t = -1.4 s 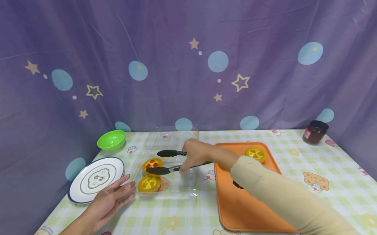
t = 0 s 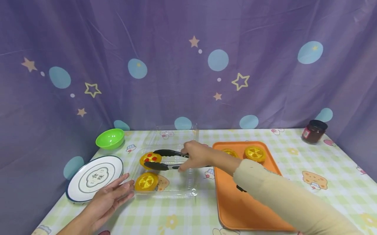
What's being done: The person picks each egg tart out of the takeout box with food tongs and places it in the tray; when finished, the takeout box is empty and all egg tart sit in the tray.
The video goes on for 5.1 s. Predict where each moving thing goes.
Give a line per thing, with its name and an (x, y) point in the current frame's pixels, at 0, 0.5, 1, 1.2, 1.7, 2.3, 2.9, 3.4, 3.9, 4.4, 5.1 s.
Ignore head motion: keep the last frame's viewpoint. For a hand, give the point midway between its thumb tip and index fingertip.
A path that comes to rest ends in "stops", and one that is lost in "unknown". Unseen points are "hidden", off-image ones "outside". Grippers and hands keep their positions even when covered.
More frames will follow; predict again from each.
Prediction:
black-tipped metal tongs: (180, 161) (181, 159) (187, 162) (191, 162) (206, 162) (225, 163) (241, 166) (257, 178) (269, 189) (270, 194) (270, 186)
egg tart with red berries: (151, 160) (149, 156) (154, 160) (157, 159) (170, 159) (188, 157) (202, 157) (217, 168) (229, 180) (231, 184) (231, 185)
right hand: (178, 167) (177, 161) (183, 164) (188, 166) (202, 166) (222, 166) (237, 168) (254, 177) (267, 192) (269, 196) (268, 187)

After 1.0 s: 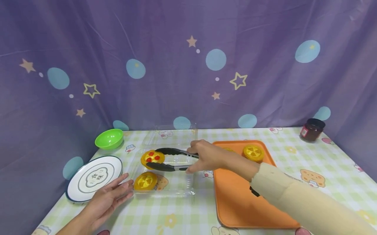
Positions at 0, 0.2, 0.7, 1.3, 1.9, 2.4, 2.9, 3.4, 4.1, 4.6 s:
black-tipped metal tongs: (186, 161) (189, 162) (205, 162) (223, 162) (239, 165) (254, 176) (267, 188) (267, 192) (268, 184) (252, 175)
egg tart with red berries: (153, 159) (156, 159) (169, 158) (186, 156) (200, 157) (215, 167) (227, 179) (230, 183) stops
right hand: (182, 163) (186, 165) (200, 165) (220, 165) (235, 167) (252, 176) (265, 190) (267, 195) (266, 186) (249, 176)

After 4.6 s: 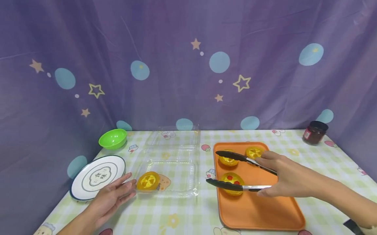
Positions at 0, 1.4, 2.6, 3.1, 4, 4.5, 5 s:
black-tipped metal tongs: (254, 176) (202, 162) (178, 168) (176, 174) (174, 174) (180, 165) (195, 159)
yellow egg tart: (148, 181) (148, 181) (148, 181) (147, 181) (145, 182) (149, 171) (161, 162)
right hand: (251, 176) (198, 163) (176, 172) (177, 178) (173, 179) (177, 165) (191, 159)

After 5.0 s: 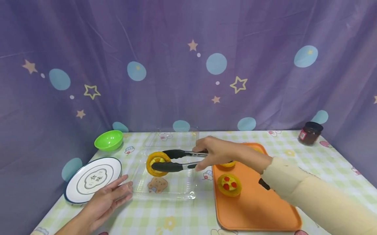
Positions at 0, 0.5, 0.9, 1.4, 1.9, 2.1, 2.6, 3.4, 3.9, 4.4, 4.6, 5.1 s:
black-tipped metal tongs: (192, 161) (216, 162) (236, 161) (254, 166) (276, 168) (285, 172) (299, 182) (297, 190) (297, 189) (299, 183) (300, 179) (300, 172)
yellow egg tart: (158, 164) (180, 162) (196, 160) (211, 163) (230, 161) (238, 164) (254, 174) (255, 183) (256, 178) stops
right hand: (189, 161) (212, 163) (230, 164) (250, 167) (273, 170) (283, 173) (299, 182) (294, 190) (296, 187) (297, 181) (297, 179) (297, 173)

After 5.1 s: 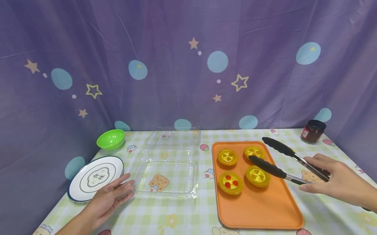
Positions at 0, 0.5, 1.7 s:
black-tipped metal tongs: (303, 171) (311, 166) hidden
right hand: (299, 171) (310, 164) unknown

